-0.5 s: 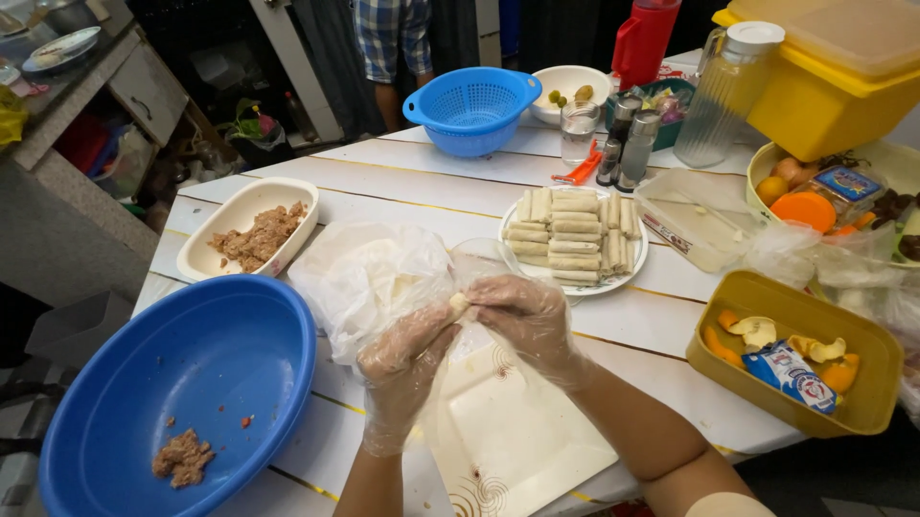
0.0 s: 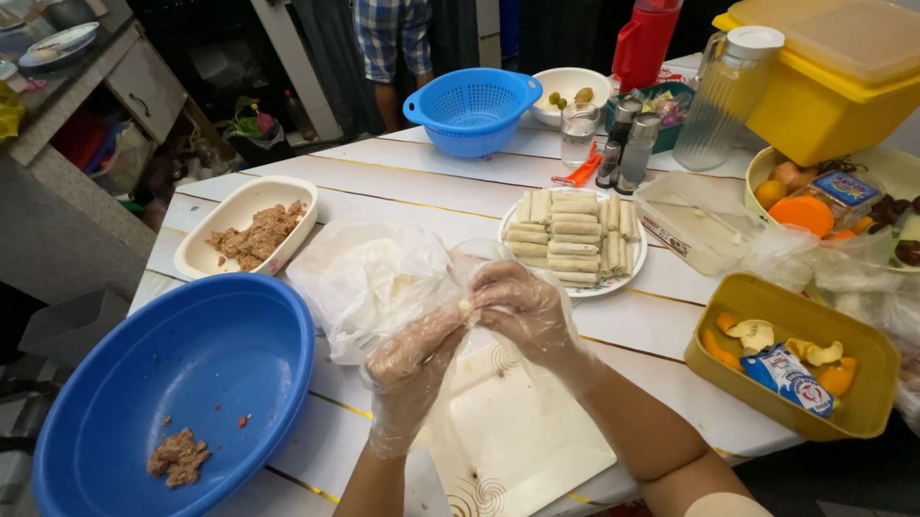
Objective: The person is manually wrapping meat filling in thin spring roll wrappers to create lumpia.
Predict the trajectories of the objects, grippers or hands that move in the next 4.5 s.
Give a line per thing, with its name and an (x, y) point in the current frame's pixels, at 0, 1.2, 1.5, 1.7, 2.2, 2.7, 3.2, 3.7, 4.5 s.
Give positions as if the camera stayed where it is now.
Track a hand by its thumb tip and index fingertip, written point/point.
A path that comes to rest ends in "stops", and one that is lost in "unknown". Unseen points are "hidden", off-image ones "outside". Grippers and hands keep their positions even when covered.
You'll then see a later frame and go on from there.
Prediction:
rolled lumpia in pale wrapper: (463, 309) (471, 312) (467, 307) (460, 318) (456, 326) (457, 325) (451, 331) stops
left hand: (461, 328)/(454, 315) (468, 326)/(465, 315) (460, 326)/(452, 311) (457, 336)/(450, 317) (460, 344)/(451, 318) (426, 325)/(428, 314) (440, 338)/(441, 328) (430, 340)/(435, 313) (461, 344)/(439, 309)
right hand: (473, 316)/(472, 304) (474, 328)/(470, 298) (482, 316)/(479, 292) (477, 333)/(471, 310) (477, 329)/(464, 318) (481, 326)/(473, 316) (477, 334)/(470, 324) (478, 332)/(470, 310) (477, 328)/(473, 310)

